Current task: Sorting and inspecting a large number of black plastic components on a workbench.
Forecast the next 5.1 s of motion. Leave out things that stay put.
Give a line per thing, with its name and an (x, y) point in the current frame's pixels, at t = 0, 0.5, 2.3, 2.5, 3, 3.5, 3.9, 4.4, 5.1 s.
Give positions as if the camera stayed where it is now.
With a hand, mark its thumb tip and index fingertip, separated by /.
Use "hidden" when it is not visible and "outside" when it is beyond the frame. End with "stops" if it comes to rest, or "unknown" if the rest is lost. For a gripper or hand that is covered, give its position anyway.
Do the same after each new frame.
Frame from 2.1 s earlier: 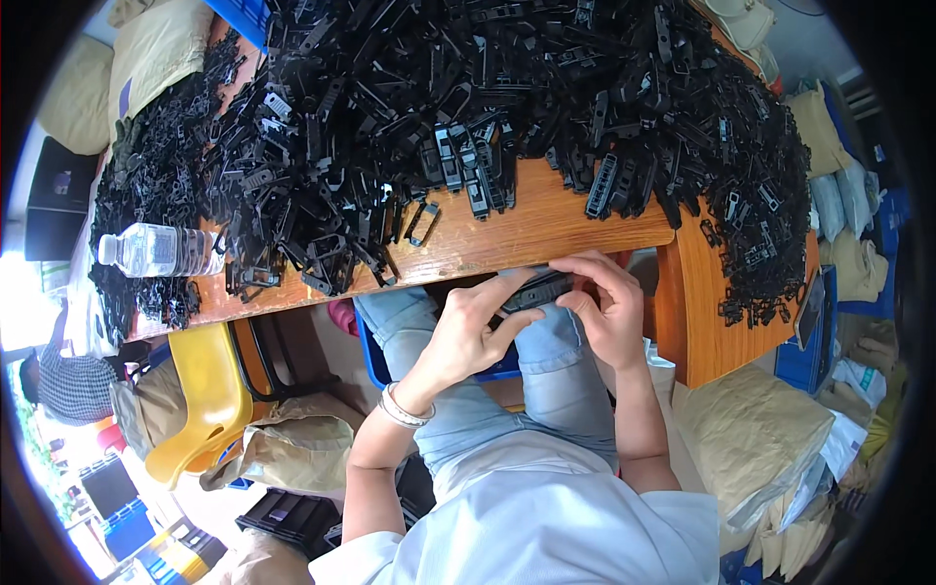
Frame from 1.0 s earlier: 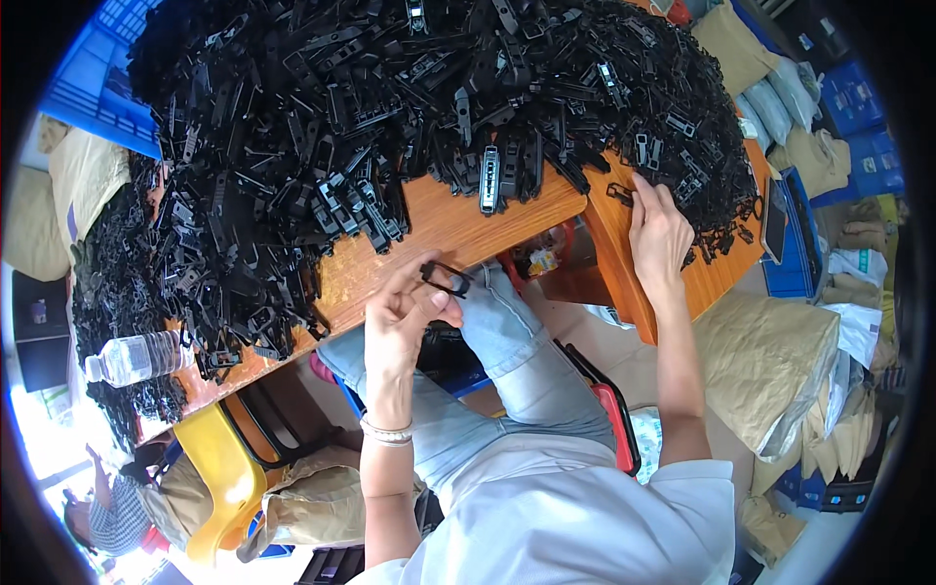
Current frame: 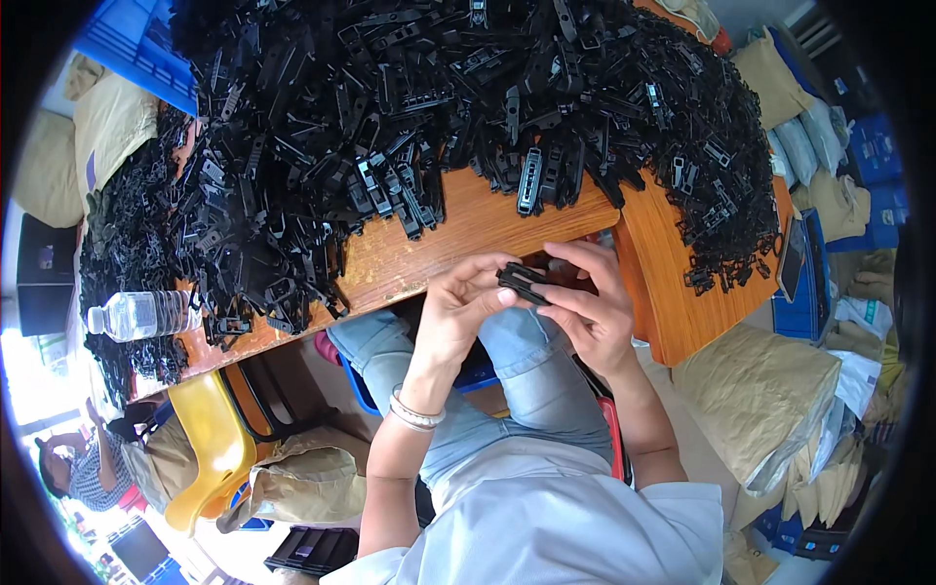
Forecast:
black rectangular plastic frame: (524, 284) (612, 251) (576, 258) (577, 253) (561, 241) (575, 241) (550, 270) (535, 288) (499, 300)
black plastic cover plate: hidden hidden hidden (541, 168) (486, 202) (473, 218) stops
ribbed black plastic lever: (529, 181) (529, 181) (529, 181) (529, 181) (529, 181) (540, 209) (548, 233) (528, 259) (495, 287)
left hand: (511, 292)/(511, 256) (532, 139)/(519, 132) (565, 186)/(536, 177) (543, 183)/(521, 173) (491, 225)/(471, 212) (524, 201)/(521, 170) (529, 250)/(538, 221) (499, 257)/(512, 280) (505, 322)/(494, 279)
right hand: (542, 306)/(542, 288) (621, 274)/(620, 259) (602, 262)/(593, 251) (601, 256)/(593, 246) (586, 243)/(578, 234) (599, 242)/(590, 233) (576, 261)/(561, 246) (554, 286)/(553, 264) (522, 292)/(517, 254)

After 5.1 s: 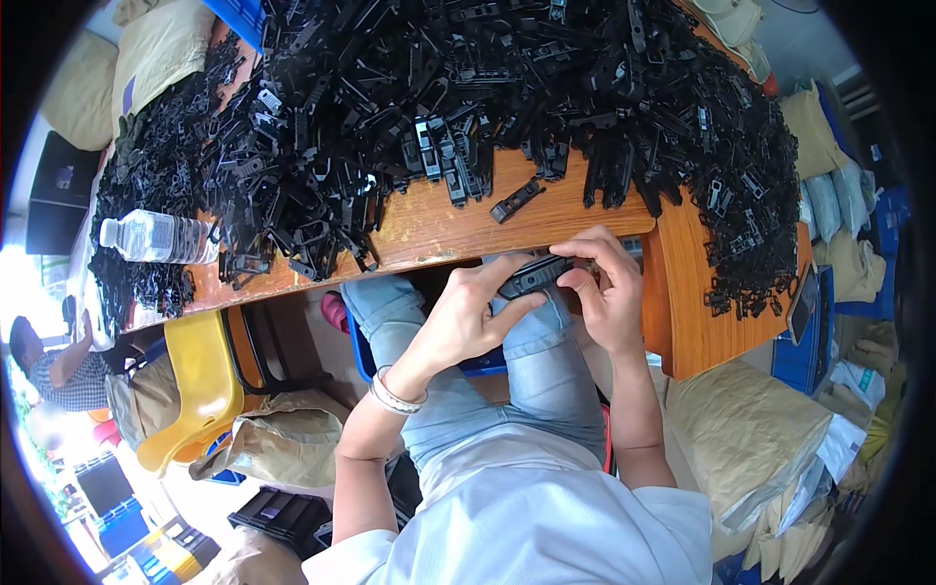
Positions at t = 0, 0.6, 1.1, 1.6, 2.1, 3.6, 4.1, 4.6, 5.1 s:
black plastic cover plate: (518, 200) (518, 200) (518, 200) (518, 200) (518, 200) (518, 200) (518, 200) (520, 206) (524, 268)
black rectangular plastic frame: hidden hidden (495, 225) (522, 249) (533, 255) (488, 278) (515, 277) (578, 246) (543, 263)
left hand: (534, 304)/(530, 260) (485, 147)/(469, 143) (477, 206)/(494, 198) (525, 262)/(526, 235) (542, 269)/(539, 243) (466, 262)/(510, 253) (500, 262)/(511, 255) (514, 222)/(499, 211) (520, 284)/(509, 256)
right hand: (557, 276)/(558, 239) (538, 273)/(526, 263) (649, 242)/(649, 233) (709, 270)/(721, 255) (698, 276)/(708, 280) (515, 273)/(500, 270) (529, 306)/(530, 282) (602, 255)/(594, 247) (562, 259)/(557, 263)

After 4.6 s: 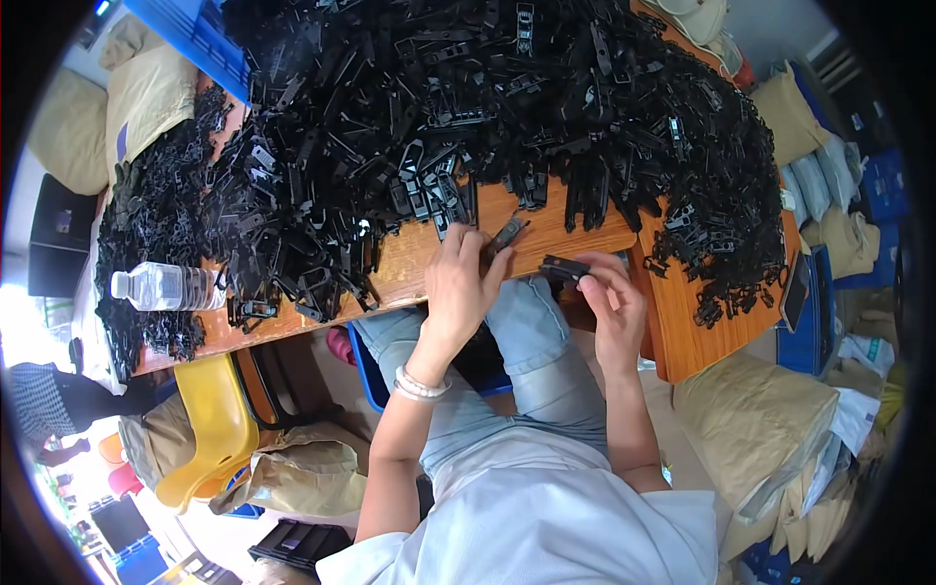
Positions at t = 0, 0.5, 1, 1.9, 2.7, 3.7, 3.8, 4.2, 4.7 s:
black plastic cover plate: (505, 237) (513, 296) (504, 304) (496, 282) (501, 317) hidden hidden hidden hidden
black rectangular plastic frame: (563, 269) (531, 289) hidden hidden hidden hidden hidden hidden hidden
ribbed black plastic lever: hidden hidden hidden (444, 265) (492, 301) hidden hidden hidden hidden
black rectangular plastic frame: hidden hidden hidden (445, 250) (442, 253) (482, 265) (497, 273) (530, 294) (525, 300)
small black plastic clip: hidden hidden hidden hidden hidden (651, 267) (647, 268) (547, 294) (533, 301)
left hand: (501, 251)/(486, 242) (511, 311)/(499, 285) (525, 309)/(519, 307) (444, 264)/(432, 263) (496, 335)/(488, 297) (470, 267)/(476, 244) (489, 275)/(487, 260) (519, 303)/(525, 278) (518, 321)/(522, 282)
right hand: (586, 276)/(579, 268) (548, 284)/(544, 288) (528, 308)/(532, 284) (519, 284)/(514, 267) (518, 311)/(508, 279) (658, 278)/(660, 269) (649, 283)/(650, 273) (538, 315)/(548, 296) (543, 314)/(539, 299)

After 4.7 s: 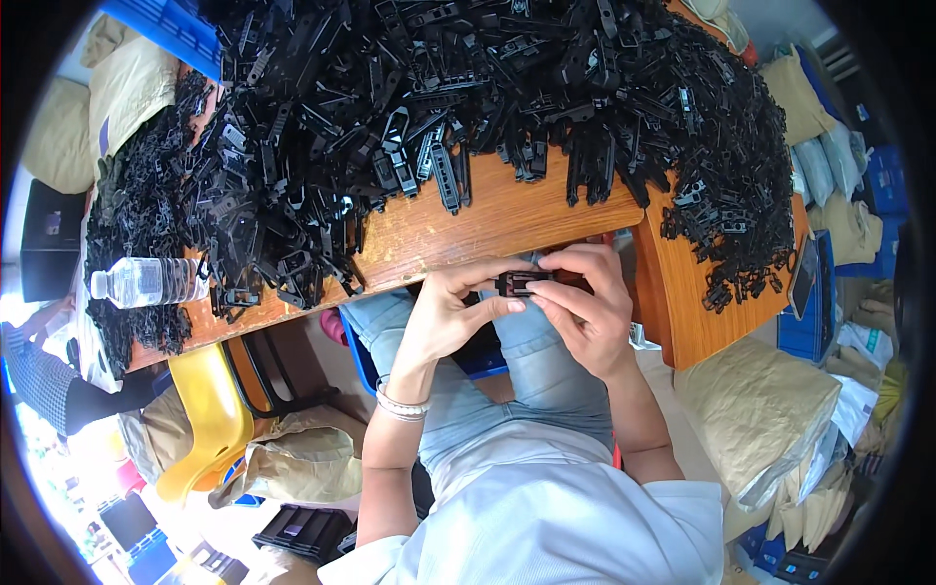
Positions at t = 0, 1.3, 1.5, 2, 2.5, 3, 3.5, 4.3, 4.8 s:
black rectangular plastic frame: (524, 282) (550, 255) (541, 265) (540, 263) (557, 226) (531, 220) hidden hidden hidden
black plastic cover plate: hidden hidden hidden hidden (477, 84) (503, 228) (496, 248) (514, 249) (521, 252)
ribbed black plastic lever: (445, 175) (445, 175) (445, 175) (445, 175) (445, 175) (445, 175) (445, 175) (492, 207) (503, 225)
left hand: (516, 304)/(520, 262) (516, 75)/(511, 70) (527, 79)/(523, 71) (462, 51)/(466, 47) (482, 75)/(473, 77) (481, 241)/(487, 231) (516, 260)/(513, 250) (473, 219)/(474, 209) (503, 256)/(501, 220)
right hand: (543, 297)/(539, 281) (564, 268)/(562, 262) (555, 276)/(554, 269) (551, 278)/(551, 271) (568, 249)/(566, 232) (553, 223)/(541, 223) (522, 259)/(524, 236) (537, 258)/(536, 234) (542, 259)/(541, 240)

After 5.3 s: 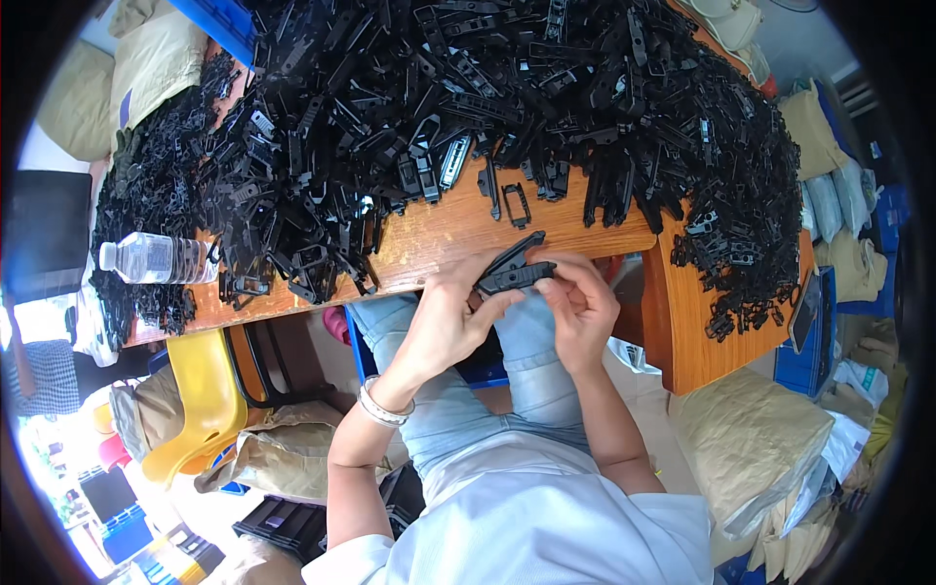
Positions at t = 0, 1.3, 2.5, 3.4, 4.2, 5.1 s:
black rectangular plastic frame: (516, 205) (527, 204) (548, 298) (559, 276) (557, 242) hidden
black plastic cover plate: hidden hidden hidden hidden (532, 227) (551, 257)
left hand: (515, 299)/(505, 258) (511, 225)/(517, 212) (540, 277)/(561, 275) (453, 60)/(451, 61) (506, 214)/(508, 252) (532, 231)/(532, 249)
right hand: (543, 281)/(546, 257) (693, 262)/(702, 249) (567, 325)/(563, 308) (576, 288)/(573, 273) (574, 247)/(575, 242) (567, 261)/(564, 242)

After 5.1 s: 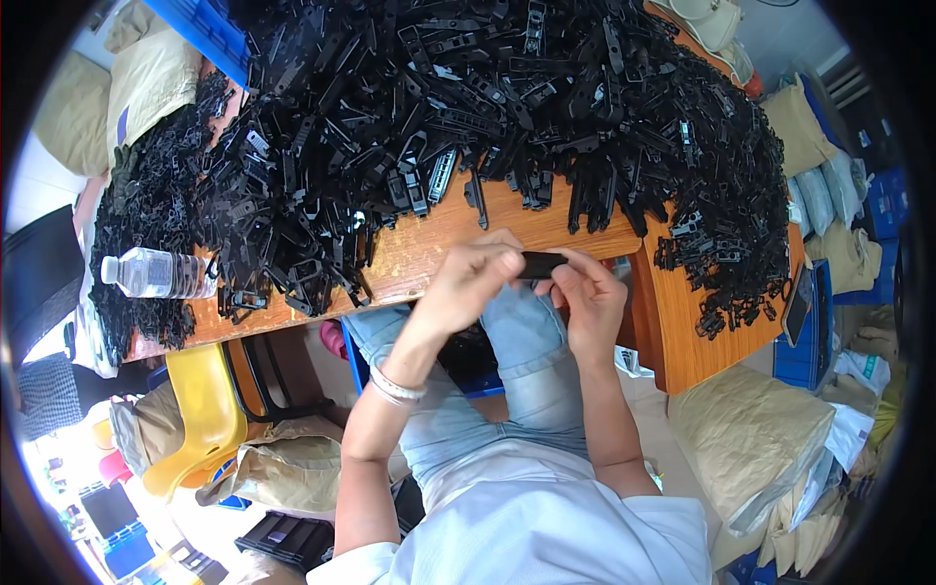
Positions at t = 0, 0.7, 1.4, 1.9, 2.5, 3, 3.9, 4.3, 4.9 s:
black plastic cover plate: (538, 265) (526, 281) (516, 292) (475, 328) hidden hidden hidden hidden hidden
black plastic lever: (477, 197) (488, 254) (512, 277) hidden hidden hidden hidden hidden hidden
black rectangular plastic frame: hidden hidden hidden hidden hidden (495, 233) (542, 297) (530, 297) (593, 262)
small black plastic clip: hidden hidden hidden hidden (665, 250) (666, 253) (555, 291) hidden hidden
left hand: (518, 240)/(519, 258) (486, 270)/(494, 224) (507, 311)/(504, 267) (447, 214)/(436, 203) (448, 180)/(440, 179) (499, 248)/(489, 231) (526, 271)/(554, 270) (526, 269)/(542, 287) (506, 170)/(494, 173)
right hand: (553, 268)/(550, 250) (551, 283)/(545, 262) (532, 289)/(534, 255) (511, 325)/(498, 305) (669, 261)/(673, 255) (670, 261)/(680, 252) (578, 299)/(575, 295) (552, 316)/(548, 302) (605, 276)/(599, 271)

